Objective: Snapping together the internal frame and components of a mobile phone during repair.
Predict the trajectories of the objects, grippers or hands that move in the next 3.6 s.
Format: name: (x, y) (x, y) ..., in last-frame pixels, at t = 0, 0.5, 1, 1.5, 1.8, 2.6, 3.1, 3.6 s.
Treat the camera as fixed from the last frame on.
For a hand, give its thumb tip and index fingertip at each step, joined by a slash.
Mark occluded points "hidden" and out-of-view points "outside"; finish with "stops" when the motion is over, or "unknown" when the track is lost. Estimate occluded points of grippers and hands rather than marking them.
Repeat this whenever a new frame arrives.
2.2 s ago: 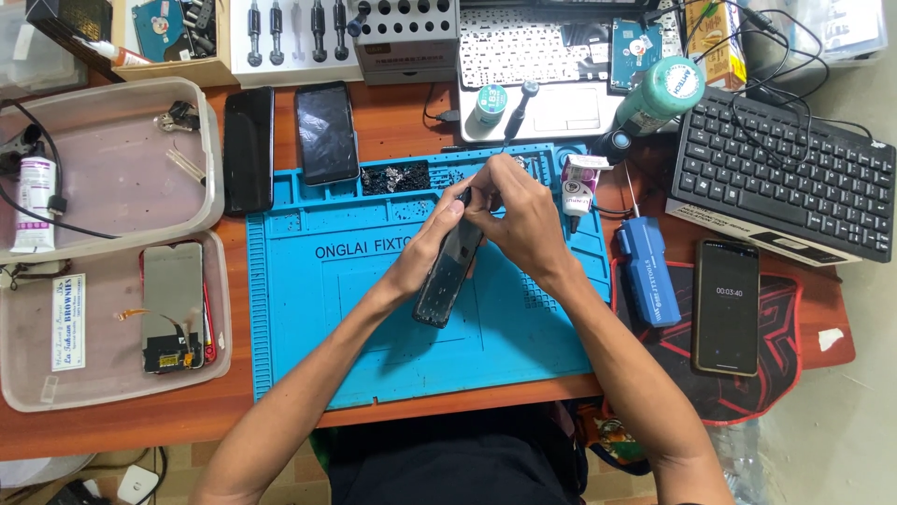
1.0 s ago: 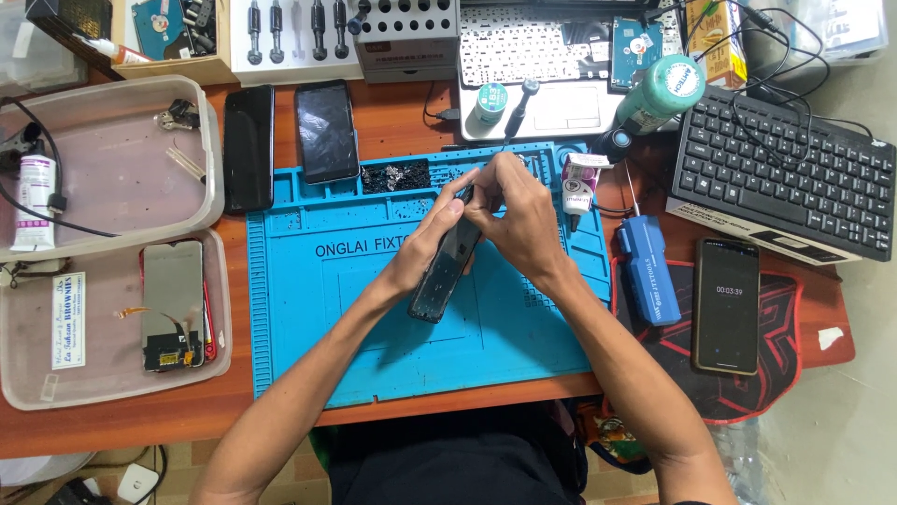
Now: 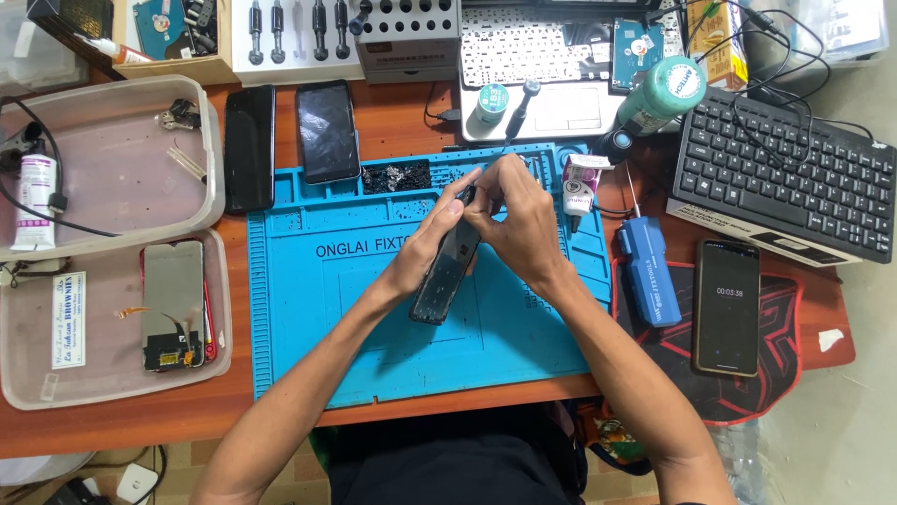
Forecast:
black phone frame with grey inner plate: (448, 261) (445, 259) (441, 255) (444, 254) (446, 255) (431, 240) (430, 238) (425, 230)
left hand: (453, 206)/(481, 169) (447, 203)/(481, 170) (443, 197)/(480, 169) (445, 199)/(480, 170) (446, 199)/(479, 169) (419, 179)/(460, 154) (419, 178)/(459, 154) (409, 170)/(448, 151)
right hand: (478, 190)/(481, 194) (480, 188)/(478, 186) (485, 183)/(479, 181) (490, 175)/(486, 176) (489, 175)/(487, 177) (513, 177)/(511, 200) (485, 166)/(499, 188) (480, 173)/(495, 190)

